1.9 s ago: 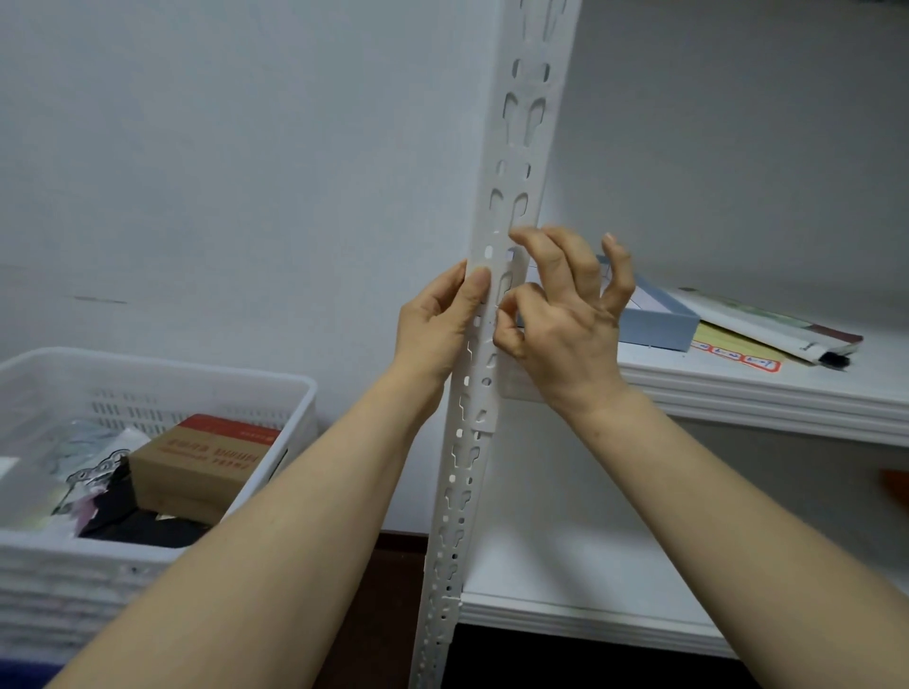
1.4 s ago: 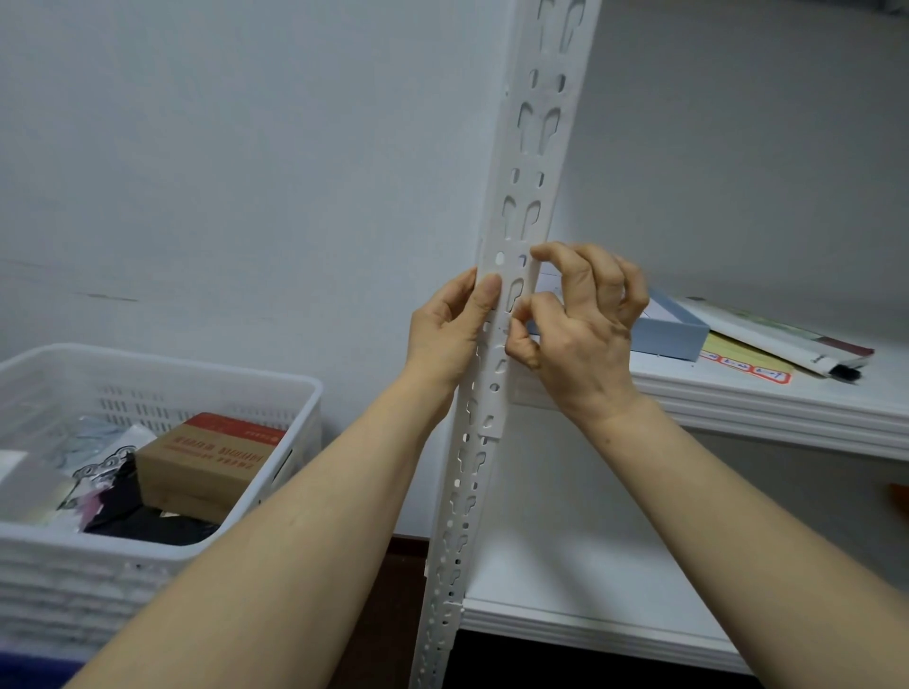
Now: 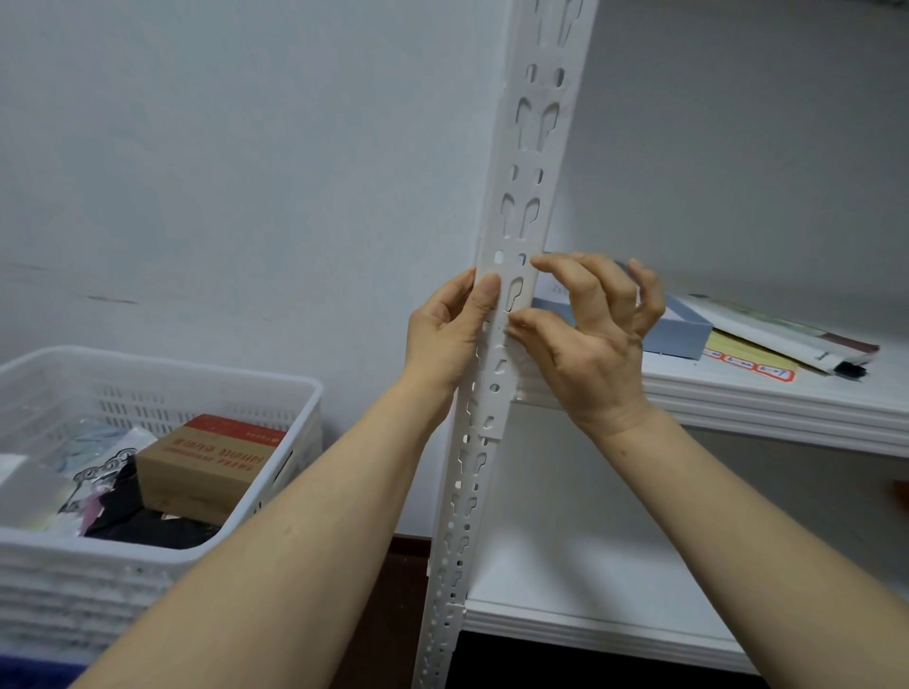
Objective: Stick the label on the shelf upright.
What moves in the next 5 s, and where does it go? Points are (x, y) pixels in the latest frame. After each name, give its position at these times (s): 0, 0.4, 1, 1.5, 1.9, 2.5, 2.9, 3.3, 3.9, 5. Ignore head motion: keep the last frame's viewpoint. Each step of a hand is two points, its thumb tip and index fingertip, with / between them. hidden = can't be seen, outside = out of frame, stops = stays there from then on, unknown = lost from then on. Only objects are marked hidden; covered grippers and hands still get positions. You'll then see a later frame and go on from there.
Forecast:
small red and white label: (508, 321) (509, 323) (552, 301) (606, 316) (661, 307) (687, 277) (702, 269) (705, 261) (679, 263) (669, 247)
left hand: (497, 278)/(505, 272) (497, 278)/(504, 276) (494, 278)/(499, 275) (582, 301)/(576, 258) (662, 315)/(654, 287) (674, 268)/(685, 286) (688, 261)/(704, 277) (701, 269)/(689, 284) (675, 258)/(683, 270) (625, 254)/(657, 255)
right hand: (518, 296)/(533, 313) (529, 295)/(537, 310) (563, 288)/(564, 295) (616, 307)/(607, 312) (667, 303)/(660, 310) (784, 267)/(685, 284) (825, 244)/(703, 261) (802, 233)/(697, 252) (671, 274)/(676, 251) (678, 245)/(669, 253)

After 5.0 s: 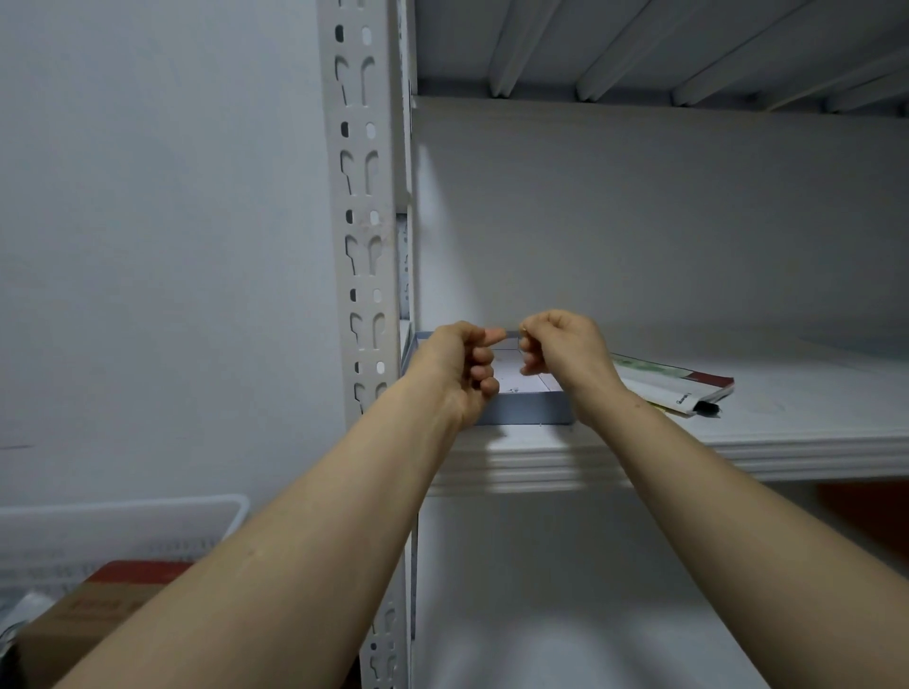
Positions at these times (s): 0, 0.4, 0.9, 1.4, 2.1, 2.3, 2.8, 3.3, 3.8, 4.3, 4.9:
small red and white label: (520, 331) (512, 322) (503, 310) (512, 313) (515, 324) (507, 326) (516, 340) (504, 339) (507, 341) (460, 373) (391, 428)
left hand: (481, 343)/(507, 341) (482, 342)/(490, 344) (504, 319)/(496, 296) (504, 305)/(505, 302) (479, 324)/(477, 335) (494, 314)/(495, 346) (501, 337)/(495, 346) (498, 339)/(491, 345) (493, 335)/(492, 332) (375, 338)/(399, 287) (345, 340)/(368, 368)
right hand: (528, 327)/(519, 337) (522, 328)/(522, 339) (493, 314)/(493, 321) (505, 325)/(501, 326) (509, 327)/(522, 328) (506, 328)/(518, 332) (521, 344)/(520, 341) (502, 346)/(519, 358) (512, 349)/(507, 346) (472, 378)/(460, 370) (390, 422)/(401, 417)

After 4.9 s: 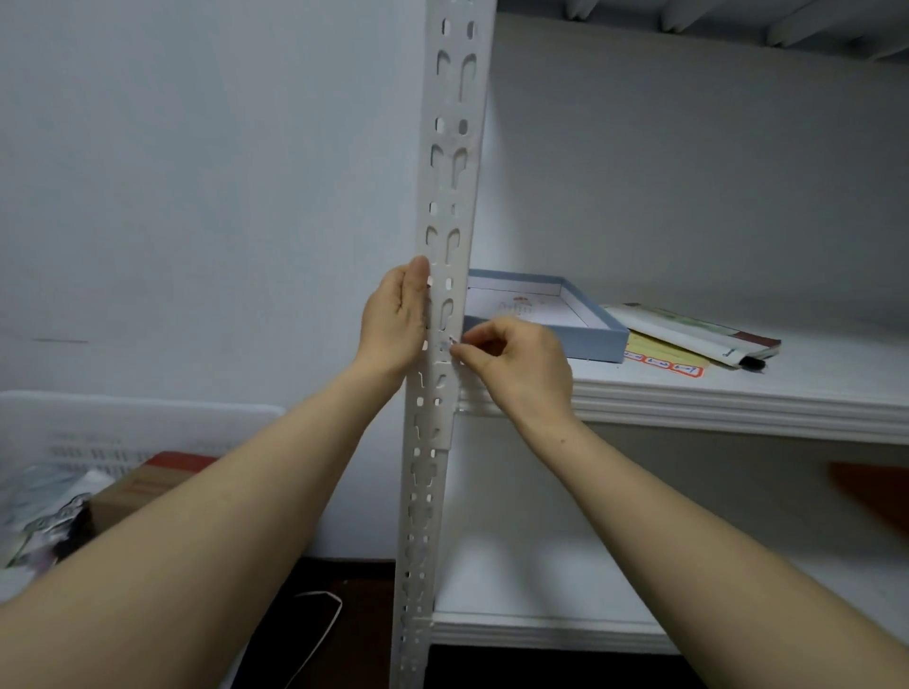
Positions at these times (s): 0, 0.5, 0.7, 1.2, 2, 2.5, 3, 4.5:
small red and white label: (452, 344) (450, 341) (449, 340) (451, 342) (488, 332) (516, 325) hidden (457, 346)
left hand: (417, 254)/(433, 286) (416, 258)/(434, 274) (417, 260)/(432, 279) (417, 259)/(433, 276) (441, 294)/(432, 255) (512, 326)/(512, 299) (447, 306)/(456, 333) (382, 287)/(404, 311)
right hand: (452, 337)/(462, 335) (457, 332)/(464, 344) (460, 339)/(467, 348) (463, 339)/(473, 348) (527, 318)/(508, 318) (538, 315)/(517, 324) (490, 331)/(491, 310) (467, 334)/(479, 338)

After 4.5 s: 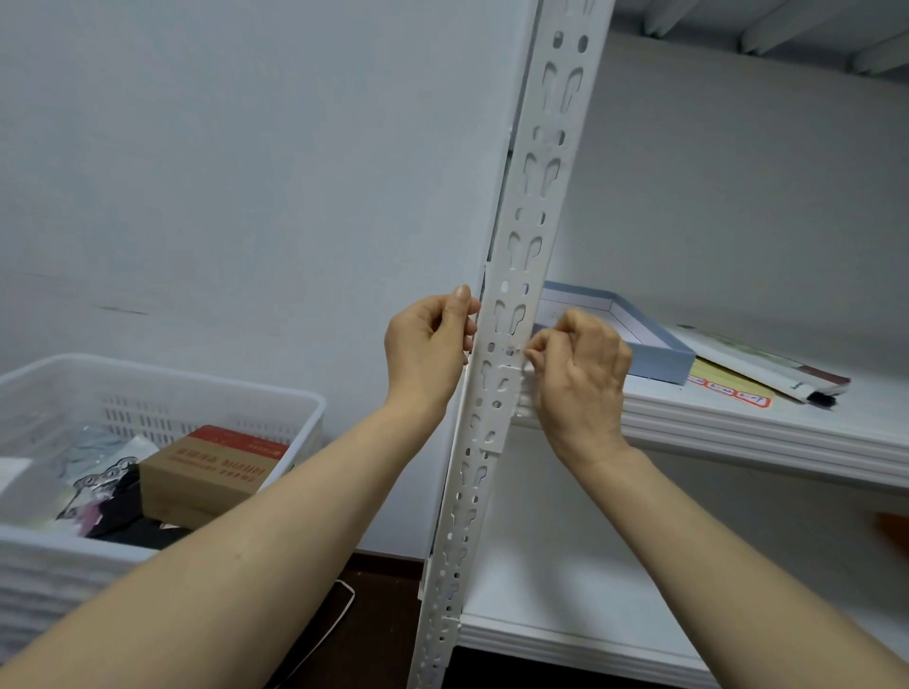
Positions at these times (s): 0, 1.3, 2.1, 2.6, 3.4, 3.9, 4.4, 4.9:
small red and white label: (523, 351) hidden (656, 307) (663, 287) (647, 298) (650, 297) (653, 296) (642, 299)
left hand: (460, 287)/(481, 312) (464, 283)/(485, 310) (640, 289)/(660, 317) (651, 279)/(670, 305) (651, 301)/(632, 305) (618, 315)/(615, 314) (655, 294)/(631, 318) (636, 307)/(626, 315)
right hand: (535, 340)/(545, 346) (541, 333)/(547, 342) (670, 309)/(658, 312) (675, 305)/(661, 279) (656, 300)/(644, 289) (648, 306)/(638, 293) (654, 309)/(647, 296) (640, 302)/(635, 300)

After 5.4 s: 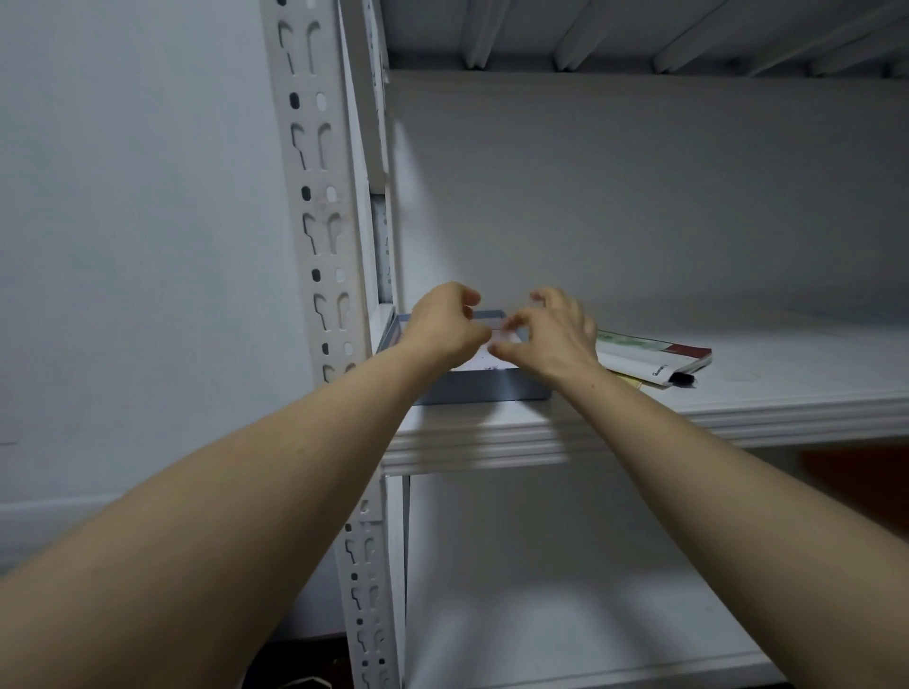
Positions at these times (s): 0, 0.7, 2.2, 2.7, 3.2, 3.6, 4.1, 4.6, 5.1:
small red and white label: (451, 359) (381, 421) hidden hidden hidden hidden hidden hidden hidden
left hand: (485, 329)/(473, 296) (302, 337)/(298, 322) (321, 347)/(341, 368) (371, 412)/(339, 365) (376, 406)/(332, 362) (363, 405)/(342, 364) (363, 407)/(339, 363) (370, 400)/(344, 362) (366, 407)/(337, 360)
right hand: (488, 341)/(503, 331) (383, 404)/(379, 402) (389, 386)/(392, 404) (401, 380)/(383, 387) (403, 384)/(385, 393) stops

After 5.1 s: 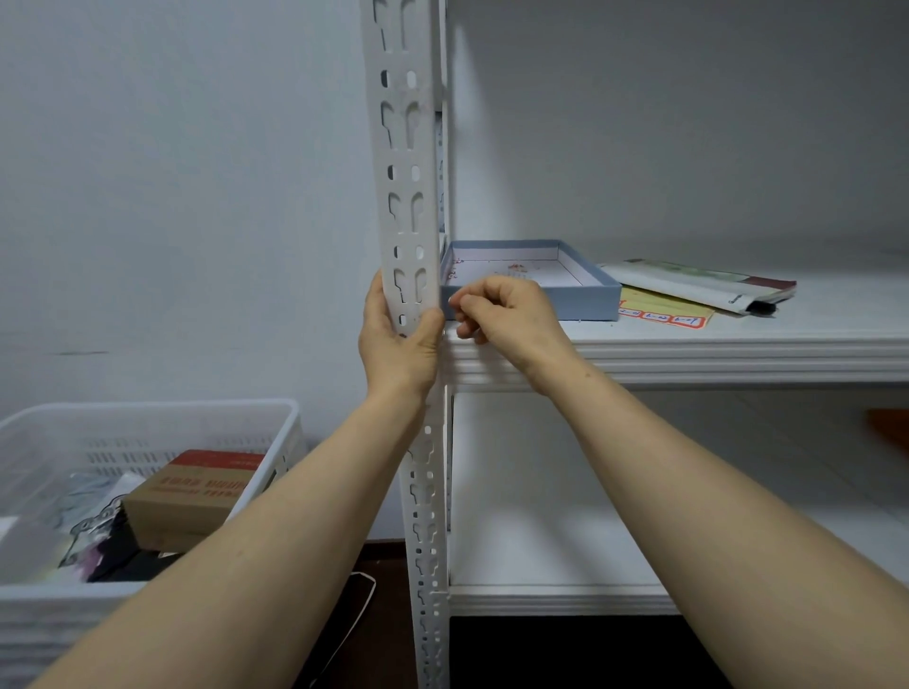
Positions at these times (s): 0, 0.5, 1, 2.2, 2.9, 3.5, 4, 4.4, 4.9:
left hand: (432, 315)/(404, 270) (429, 319)/(405, 271) (426, 324)/(401, 271) (421, 337)/(402, 271) (415, 325)/(387, 270) (455, 306)/(463, 305) (529, 279)/(532, 273) (550, 238)/(564, 263) (537, 231)/(551, 228)
right hand: (464, 299)/(448, 303) (465, 298)/(448, 304) (465, 299)/(448, 305) (465, 301)/(446, 306) (470, 300)/(451, 305) (491, 304)/(475, 316) (554, 285)/(530, 292) (573, 271)/(555, 254) (595, 226)/(578, 216)

